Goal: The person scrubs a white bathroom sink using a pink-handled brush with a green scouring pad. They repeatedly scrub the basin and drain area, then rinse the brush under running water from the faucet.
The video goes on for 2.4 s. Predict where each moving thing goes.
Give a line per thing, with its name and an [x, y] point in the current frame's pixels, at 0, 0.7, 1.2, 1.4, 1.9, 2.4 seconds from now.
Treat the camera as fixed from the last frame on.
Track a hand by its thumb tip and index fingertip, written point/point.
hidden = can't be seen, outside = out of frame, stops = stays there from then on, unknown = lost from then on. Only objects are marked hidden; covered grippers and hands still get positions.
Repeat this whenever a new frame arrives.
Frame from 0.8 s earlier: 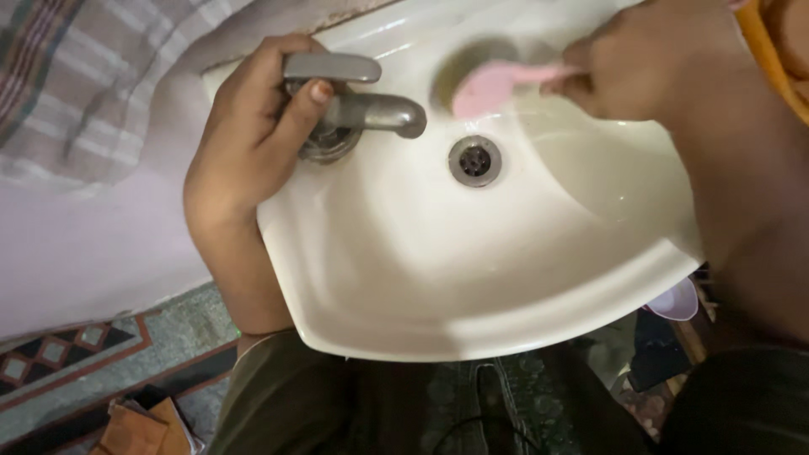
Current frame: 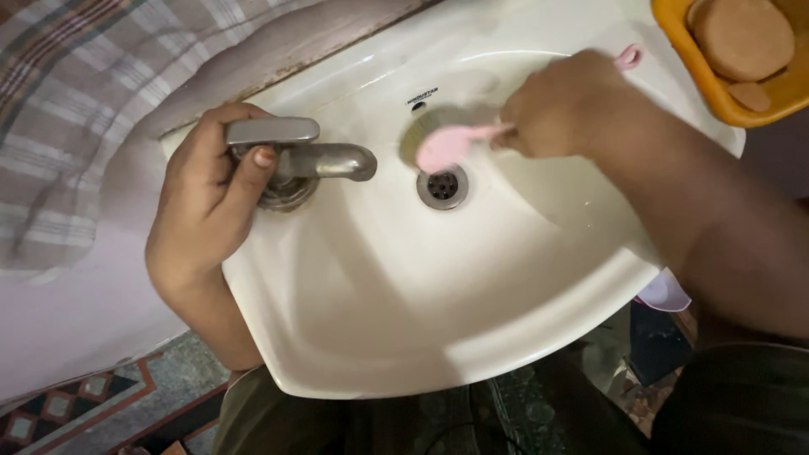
pink-handled scrub brush: [487, 131] [481, 120] [478, 127] [486, 94] [488, 125] [591, 106]
right hand: [500, 141]/[523, 129] [501, 136]/[522, 125] [494, 138]/[516, 129] [510, 118]/[530, 107] [535, 138]/[545, 136] [618, 122]/[647, 107]

